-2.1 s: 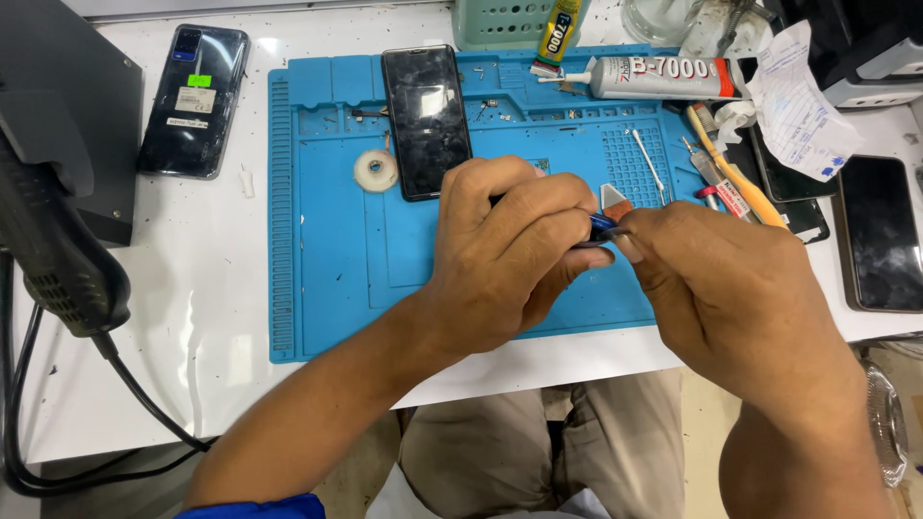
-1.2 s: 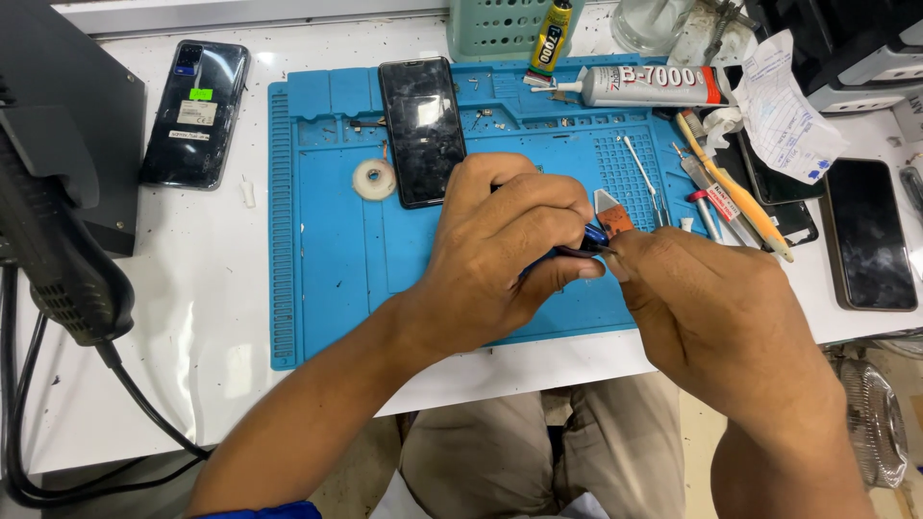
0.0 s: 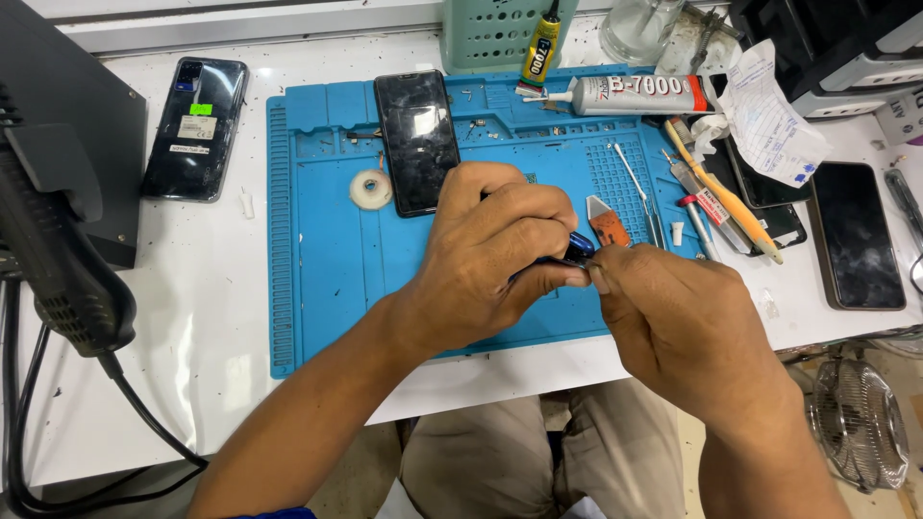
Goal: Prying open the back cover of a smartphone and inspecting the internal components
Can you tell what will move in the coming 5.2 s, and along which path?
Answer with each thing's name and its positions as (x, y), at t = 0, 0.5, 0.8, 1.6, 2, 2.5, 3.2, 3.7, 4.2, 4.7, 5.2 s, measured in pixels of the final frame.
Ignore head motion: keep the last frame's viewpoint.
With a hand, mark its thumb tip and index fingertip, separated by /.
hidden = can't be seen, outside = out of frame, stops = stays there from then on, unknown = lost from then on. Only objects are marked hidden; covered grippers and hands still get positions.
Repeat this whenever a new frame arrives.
blue smartphone body: (565, 247) (566, 240) (561, 233) (561, 229) (562, 232) (562, 231) (575, 217) (580, 211) (582, 213) (582, 211) (579, 224)
blue phone back cover: hidden hidden (524, 251) (523, 249) (525, 250) (533, 252) (545, 255) (551, 247) (557, 248) (554, 250) (557, 259)
left hand: (580, 278)/(562, 251) (580, 275)/(562, 244) (584, 271)/(554, 237) (581, 276)/(549, 238) (581, 281)/(552, 242) (608, 235)/(553, 250) (601, 230)/(578, 244) (610, 224)/(581, 239) (621, 227)/(585, 237) (615, 228)/(575, 240) (615, 247)/(572, 248)
right hand: (615, 273)/(608, 289) (613, 269)/(608, 287) (609, 267)/(595, 278) (603, 266)/(596, 275) (608, 268)/(606, 292) (605, 269)/(622, 307) (619, 273)/(599, 273) (598, 269)/(595, 280) (606, 266)/(610, 295) (593, 275)/(585, 297) (588, 283)/(606, 310)

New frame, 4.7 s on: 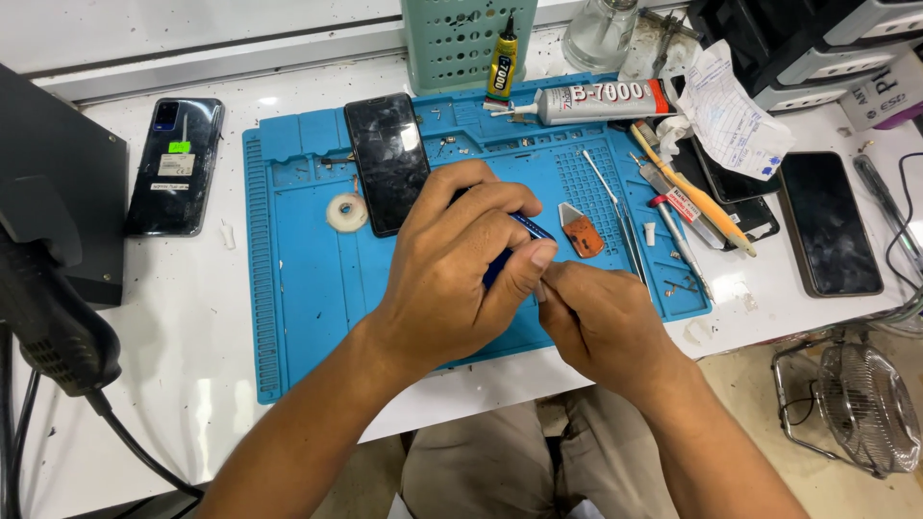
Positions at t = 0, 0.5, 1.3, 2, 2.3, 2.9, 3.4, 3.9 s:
blue phone back cover: (496, 267) (508, 273) (501, 278) (499, 286) (492, 285) (487, 281) (498, 282) (495, 290)
left hand: (546, 244)/(520, 255) (563, 257)/(520, 262) (546, 267)/(526, 267) (542, 272)/(529, 274) (534, 276)/(526, 277) (534, 276)/(519, 275) (543, 267)/(508, 272) (531, 276)/(506, 276)
right hand: (554, 284)/(549, 306) (549, 292)/(569, 317) (542, 296)/(565, 320) (535, 299)/(560, 322) (536, 300)/(558, 318) (531, 306)/(531, 313) (535, 305)/(555, 330) (524, 301)/(558, 330)

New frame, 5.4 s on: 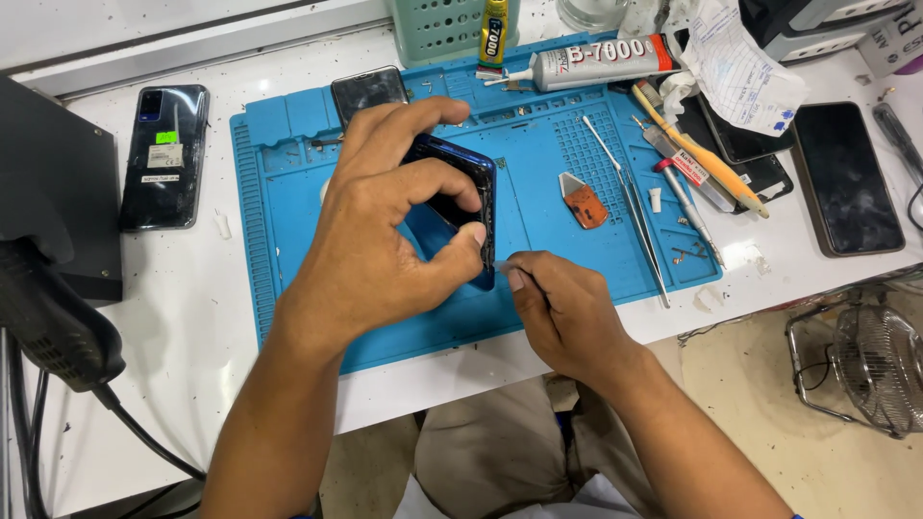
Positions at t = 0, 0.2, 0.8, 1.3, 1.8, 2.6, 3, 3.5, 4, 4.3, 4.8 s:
blue smartphone body: (453, 185) (453, 186) (460, 200) (480, 229) (482, 228) (478, 222) (474, 214) (480, 218) (514, 280) (576, 330) (576, 282)
blue phone back cover: (433, 231) (433, 234) (440, 252) hidden hidden hidden hidden (491, 207) (578, 369) (566, 322) (580, 280)
small clear plastic pry pick: (502, 268) (500, 275) (501, 288) hidden hidden hidden hidden (557, 176) stops
left hand: (470, 233)/(473, 218) (470, 240)/(472, 219) (479, 257)/(474, 238) (500, 284)/(492, 262) (489, 294)/(493, 260) (479, 302)/(494, 259) (484, 296)/(494, 247) (498, 266)/(487, 243) (568, 436)/(589, 379) (580, 487)/(664, 420) (545, 267)/(569, 252)
right hand: (516, 278)/(503, 268) (511, 286)/(501, 284) (507, 291)/(513, 304) (502, 295)/(527, 318) (507, 301)/(514, 311) (504, 300)/(513, 310) (516, 303)/(512, 300) (581, 179)/(588, 154) (571, 296)/(515, 275) (629, 397)/(597, 331) (643, 272)/(583, 268)

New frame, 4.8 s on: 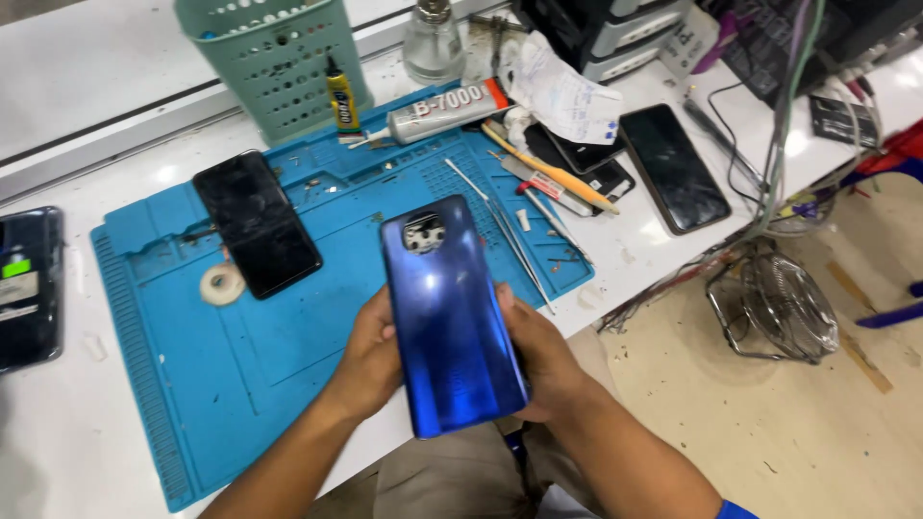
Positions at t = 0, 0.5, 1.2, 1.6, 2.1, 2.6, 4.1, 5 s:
blue smartphone body: (450, 320) (388, 315) (338, 302) (346, 306) (361, 315) (366, 323) (366, 331) (361, 311)
blue phone back cover: (453, 317) (391, 311) (352, 286) (361, 287) (389, 288) (382, 299) (400, 321) (418, 326)
small clear plastic pry pick: (437, 219) (437, 219) (434, 218) (436, 218) (445, 188) stops
left hand: (410, 316)/(441, 292) (359, 290)/(424, 235) (330, 279)/(360, 223) (351, 288)/(372, 220) (395, 292)/(402, 272) (393, 307)/(399, 277) (396, 351)/(394, 342) (387, 362)/(390, 237)
right hand: (506, 296)/(458, 304) (450, 281)/(449, 321) (447, 233)/(461, 231) (450, 232)/(450, 225) (363, 305)/(378, 200) (355, 317)/(351, 208) (387, 355)/(352, 239) (400, 380)/(387, 222)

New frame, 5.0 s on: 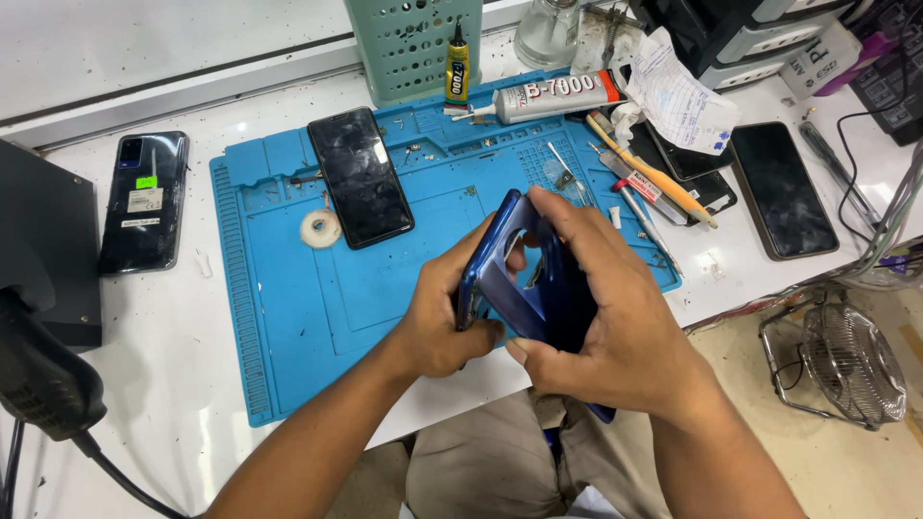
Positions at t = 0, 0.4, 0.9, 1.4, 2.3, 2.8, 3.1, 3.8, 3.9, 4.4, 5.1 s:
blue smartphone body: (479, 274) (492, 277) (490, 270) (489, 269) (488, 267) (486, 266) (464, 269) (468, 249) stops
blue phone back cover: (548, 296) (559, 296) (549, 288) (548, 288) (544, 287) (546, 286) (526, 277) (520, 285) (520, 285) (523, 286) (526, 303)
left hand: (498, 327)/(517, 208) (529, 326)/(525, 213) (522, 317)/(504, 207) (522, 315)/(500, 205) (521, 310)/(499, 207) (522, 309)/(507, 207) (502, 316)/(511, 273) (504, 275)/(502, 219) (503, 276)/(504, 219) (500, 272)/(500, 217) (498, 282)/(466, 190)
right hand: (520, 344)/(534, 190) (497, 347)/(536, 206) (493, 328)/(537, 206) (493, 323)/(536, 205) (491, 319)/(530, 207) (494, 321)/(533, 203) (474, 305)/(508, 212) (464, 306)/(503, 207) (466, 304)/(502, 212) (468, 304)/(507, 206) (476, 318)/(493, 238)

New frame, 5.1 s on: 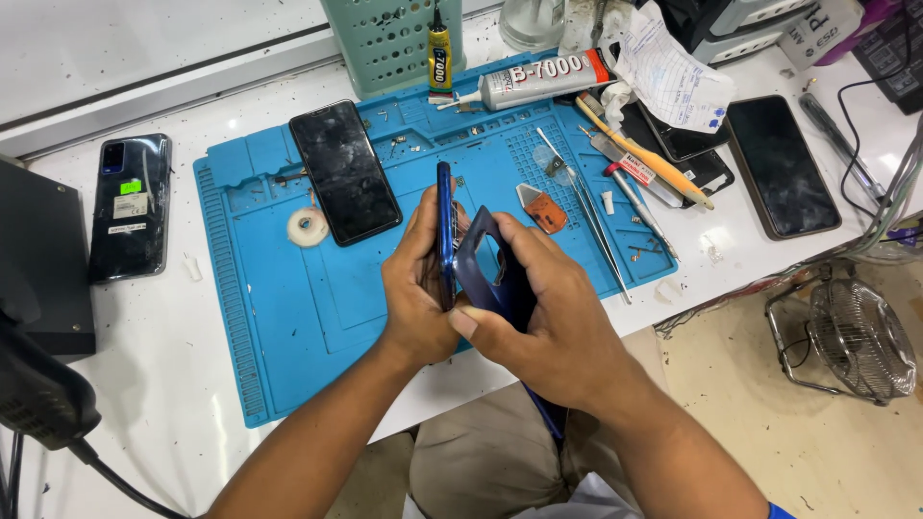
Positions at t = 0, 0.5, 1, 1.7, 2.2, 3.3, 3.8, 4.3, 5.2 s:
blue smartphone body: (444, 242) (439, 243) (442, 238) (452, 250) (454, 254) (468, 247) (462, 249) stops
blue phone back cover: (508, 296) (490, 293) (485, 290) (501, 287) (505, 286) (516, 282) (516, 289) (519, 292) (529, 291)
left hand: (479, 276)/(446, 181) (459, 304)/(452, 183) (462, 294)/(447, 185) (482, 289)/(475, 196) (481, 300)/(485, 205) (492, 295)/(475, 191) (481, 309)/(479, 198) (482, 311)/(482, 199) (484, 320)/(493, 202)
right hand: (455, 314)/(474, 230) (454, 303)/(460, 228) (446, 300)/(446, 231) (474, 302)/(483, 219) (479, 305)/(477, 224) (486, 304)/(477, 226) (484, 315)/(479, 223) (486, 320)/(483, 222) (507, 315)/(500, 219)

